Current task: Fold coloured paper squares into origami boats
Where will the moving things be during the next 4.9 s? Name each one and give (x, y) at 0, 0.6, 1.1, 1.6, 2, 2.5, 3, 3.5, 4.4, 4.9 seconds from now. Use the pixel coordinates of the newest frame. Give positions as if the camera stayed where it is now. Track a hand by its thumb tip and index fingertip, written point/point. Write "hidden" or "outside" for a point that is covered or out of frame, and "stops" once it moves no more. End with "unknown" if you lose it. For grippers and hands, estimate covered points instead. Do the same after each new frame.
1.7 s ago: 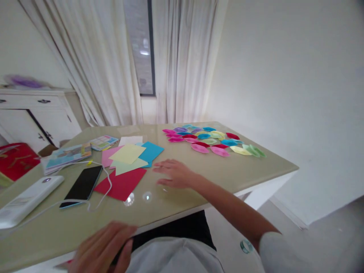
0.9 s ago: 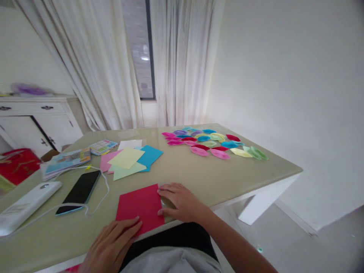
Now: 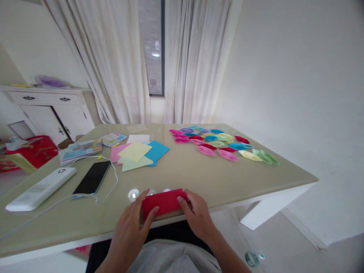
red paper square: (164, 202) (131, 152) (144, 147) hidden hidden hidden hidden hidden hidden hidden
stack of coloured paper squares: (136, 154) (136, 154) (136, 154) (137, 143) (133, 145) (136, 144) (137, 148) (139, 153) (139, 157) (139, 157)
blue paper square: hidden hidden hidden hidden hidden (134, 145) (132, 150) (130, 155) (143, 158) (150, 158)
left hand: (154, 207)/(149, 191) (121, 161)/(111, 146) (150, 158)/(148, 152) (136, 150)/(134, 148) (130, 146)/(130, 146) (131, 143)/(132, 142) unknown
right hand: (179, 197)/(177, 200) (179, 197)/(178, 189) (175, 202)/(175, 199) (175, 202)/(174, 203) stops

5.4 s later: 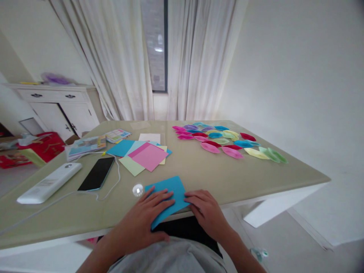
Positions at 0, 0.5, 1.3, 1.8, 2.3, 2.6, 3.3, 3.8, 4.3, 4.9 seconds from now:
blue paper square: (169, 197) (171, 196) (176, 199) (174, 225) (175, 230) (172, 232) (173, 171) stops
left hand: (166, 234)/(176, 202) (158, 196)/(161, 184) (169, 201)/(167, 195) (173, 229)/(166, 241) (174, 208)/(175, 204) (172, 202)/(172, 201) (172, 152)/(171, 151) (170, 154)/(169, 154) stops
right hand: (190, 202)/(183, 201) (182, 192)/(186, 196) (185, 192)/(187, 194) (186, 202)/(189, 204) (184, 208)/(188, 193) (184, 201)/(184, 192) (174, 153)/(175, 153) (173, 155)/(175, 155) stops

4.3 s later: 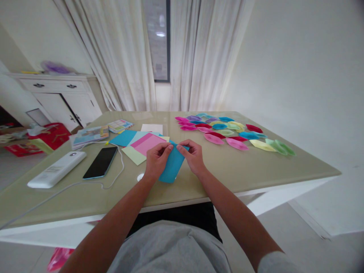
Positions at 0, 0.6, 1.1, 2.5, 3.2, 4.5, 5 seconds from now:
blue paper square: (173, 163) (173, 164) (173, 164) (169, 158) (167, 173) (184, 167) (189, 183)
left hand: (173, 145)/(171, 146) (173, 145)/(171, 147) (174, 145)/(172, 146) (166, 140)/(166, 142) (178, 144)/(176, 149) (171, 177)/(170, 176) (171, 192)/(171, 183)
right hand: (177, 146)/(179, 147) (177, 146)/(179, 147) (177, 146)/(179, 147) (177, 142)/(176, 146) (172, 150)/(169, 154) (195, 165)/(198, 170) (208, 179)/(211, 186)

